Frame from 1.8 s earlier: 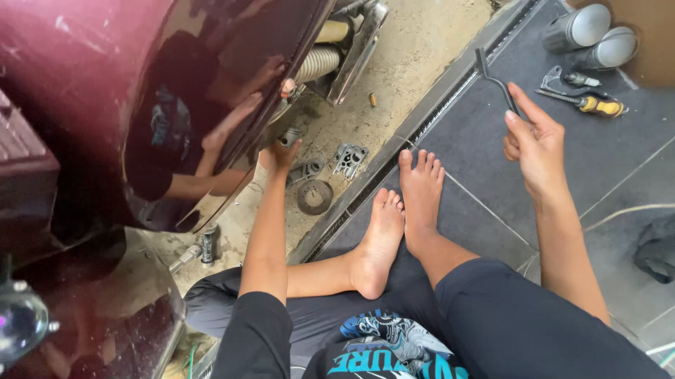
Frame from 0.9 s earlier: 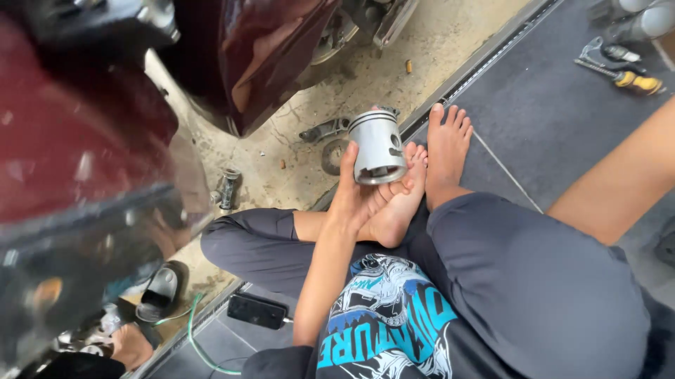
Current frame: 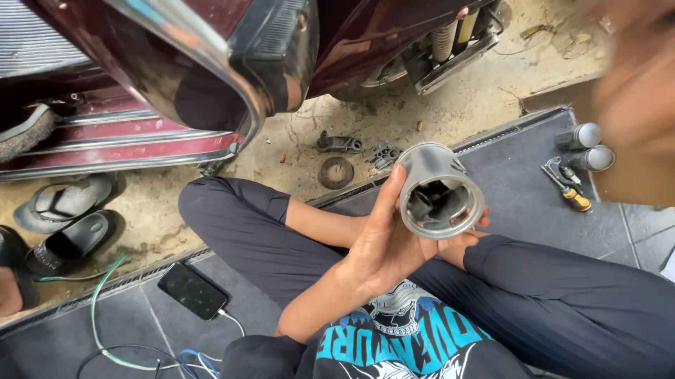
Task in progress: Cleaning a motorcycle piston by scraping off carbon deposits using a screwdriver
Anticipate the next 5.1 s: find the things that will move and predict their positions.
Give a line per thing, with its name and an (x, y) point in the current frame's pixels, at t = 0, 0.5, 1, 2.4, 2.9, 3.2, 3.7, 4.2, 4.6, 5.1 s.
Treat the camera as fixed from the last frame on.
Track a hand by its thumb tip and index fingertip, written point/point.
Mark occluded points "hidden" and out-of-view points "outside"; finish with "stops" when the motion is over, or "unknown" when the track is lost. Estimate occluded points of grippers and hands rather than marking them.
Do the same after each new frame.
silver metal piston: (438, 195) (413, 153) (485, 69) (480, 104) (418, 157) (423, 154) (402, 159) (405, 156) (380, 160) (344, 207)
small black brush: hidden (463, 119) hidden hidden (493, 67) (497, 162) (518, 178) stops
yellow and red screwdriver: (570, 193) (570, 193) (570, 193) (570, 193) (570, 193) (570, 193) (612, 136) (579, 152) (629, 79) (436, 170)
left hand: (402, 163)/(472, 183) (371, 165)/(396, 168) (251, 280)/(233, 253) (475, 183)/(407, 103) (459, 172)/(433, 141) (468, 166)/(437, 134) (442, 170)/(409, 141) (445, 167)/(410, 136) (427, 174)/(387, 141) (387, 210)/(340, 176)
right hand: (627, 57)/(621, 48) (399, 192)/(453, 104) (495, 84)/(515, 68) (460, 155)/(486, 79) (482, 88)/(481, 92) (496, 173)/(502, 173) (554, 172)/(573, 157) (535, 179)/(546, 165) (516, 111)/(521, 92) (467, 172)/(449, 147)

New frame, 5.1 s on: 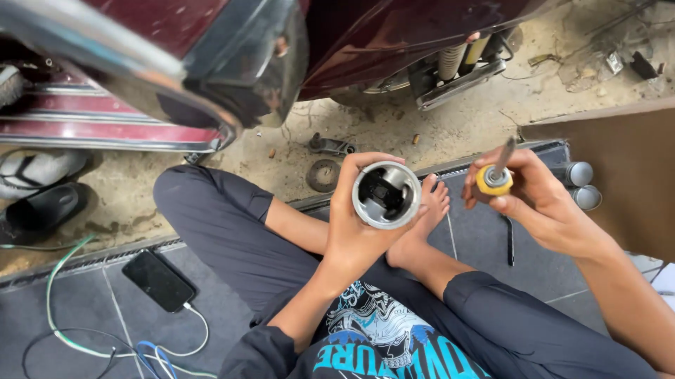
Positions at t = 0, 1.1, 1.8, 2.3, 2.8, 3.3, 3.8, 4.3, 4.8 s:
silver metal piston: (386, 195) (381, 239) (377, 249) (358, 250) (329, 250) (382, 257) (372, 243) (369, 235) (363, 233)
yellow and red screwdriver: (495, 178) (470, 219) (462, 220) (467, 219) (468, 257) (469, 294) (444, 281) (439, 279) (428, 277)
left hand: (426, 208)/(392, 164) (411, 229)/(379, 194) (409, 248)/(375, 199) (381, 241)/(349, 199) (357, 246)/(319, 205) (406, 248)/(383, 215) (401, 246)/(381, 205) (396, 226)/(376, 198) (390, 222)/(369, 197)
right hand: (498, 198)/(487, 172) (492, 223)/(488, 192) (485, 226)/(485, 192) (509, 225)/(500, 176) unknown

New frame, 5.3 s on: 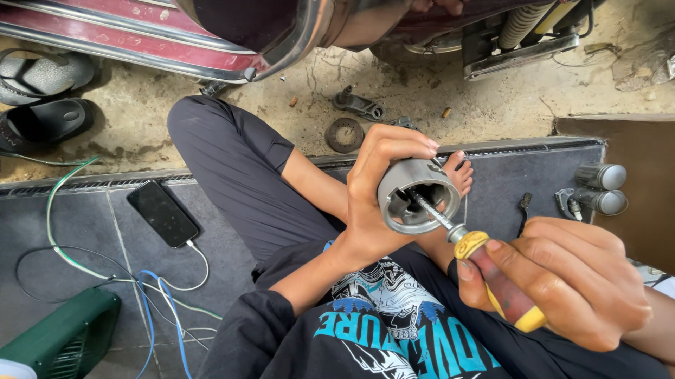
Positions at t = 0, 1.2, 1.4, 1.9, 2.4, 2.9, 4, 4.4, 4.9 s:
silver metal piston: (418, 197) (437, 191) (436, 192) (440, 191) (432, 173) (431, 180) (439, 183) (433, 188) (438, 190)
yellow and red screwdriver: (474, 247) (470, 254) (468, 252) (465, 243) (462, 221) (461, 227) (459, 233) (464, 237) (471, 237)
left hand: (451, 192)/(429, 157) (470, 179)/(460, 156) (471, 176)/(462, 158) (468, 184)/(463, 160) (452, 185)/(437, 148) (455, 200)/(449, 158) (467, 183)/(438, 162) (456, 193)/(438, 163) (463, 193)/(441, 165)
right hand: (466, 270)/(498, 252) (453, 257)/(451, 215) (450, 254)/(448, 219) (449, 241)/(443, 212) (445, 217)/(440, 198) (437, 225)/(440, 205) (437, 215)/(432, 206) (444, 217)/(432, 210) (459, 220)/(439, 209)

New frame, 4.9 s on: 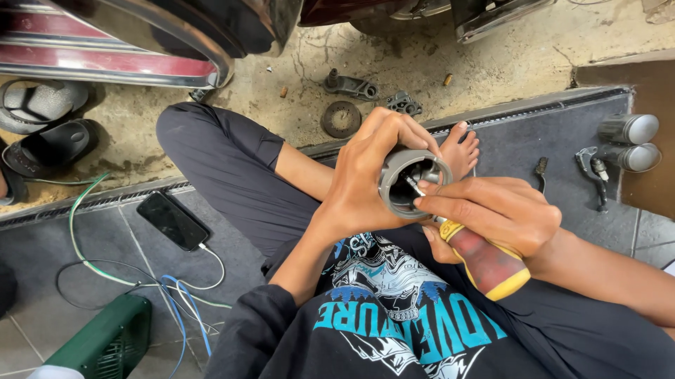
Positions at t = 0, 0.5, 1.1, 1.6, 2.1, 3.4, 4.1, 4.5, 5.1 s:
yellow and red screwdriver: (455, 231) (442, 237) (443, 241) (447, 248) (445, 249) (448, 251) stops
left hand: (443, 183)/(414, 156) (448, 178)/(414, 157) (452, 184)/(420, 154) (452, 190)/(421, 160) (451, 184)/(421, 156) (448, 193)/(419, 164) stops
right hand: (439, 214)/(420, 202) (425, 229)/(420, 201) (425, 230)/(422, 206) (433, 242)/(423, 211) (447, 258)/(421, 212) (430, 240)/(424, 216) (427, 237)/(423, 215) (436, 241)/(424, 215) (429, 238)/(425, 218)

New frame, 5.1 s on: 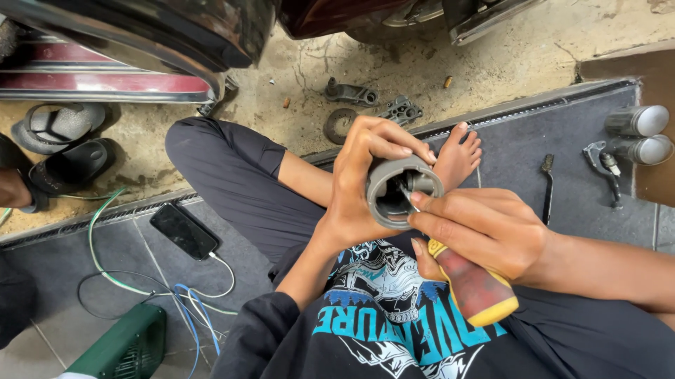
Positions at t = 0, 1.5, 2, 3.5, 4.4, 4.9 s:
silver metal piston: (404, 192) (400, 199) (403, 200) (408, 205) (406, 201) (400, 203)
yellow and red screwdriver: (441, 249) (437, 258) (438, 259) (445, 265) (445, 260) (437, 264)
right hand: (420, 236)/(416, 217) (422, 244)/(414, 225) (423, 242)/(415, 226) (428, 248)/(419, 230) (422, 245)/(415, 229) (433, 258)/(411, 229)

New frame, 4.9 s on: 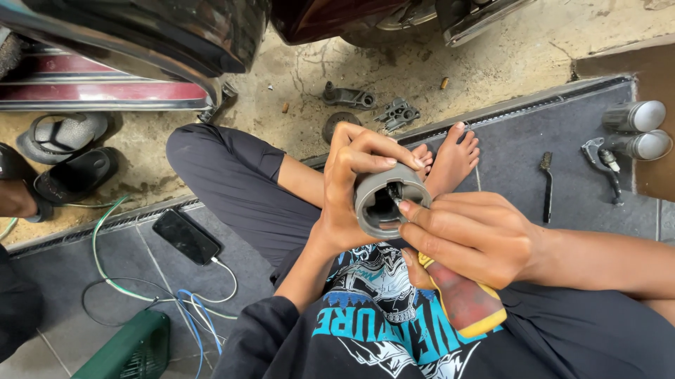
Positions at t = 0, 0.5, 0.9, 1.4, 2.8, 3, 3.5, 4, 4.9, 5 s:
left hand: (419, 189)/(388, 171) (414, 187)/(386, 174) (421, 168)/(377, 170) (419, 170)/(380, 168) (419, 170)/(374, 169) stops
right hand: (427, 255)/(406, 228) (412, 252)/(400, 232) (413, 252)/(398, 229) (408, 241)/(395, 229) (407, 240)/(397, 221) (409, 241)/(395, 223) (405, 238)/(396, 222) (408, 239)/(390, 225) stops

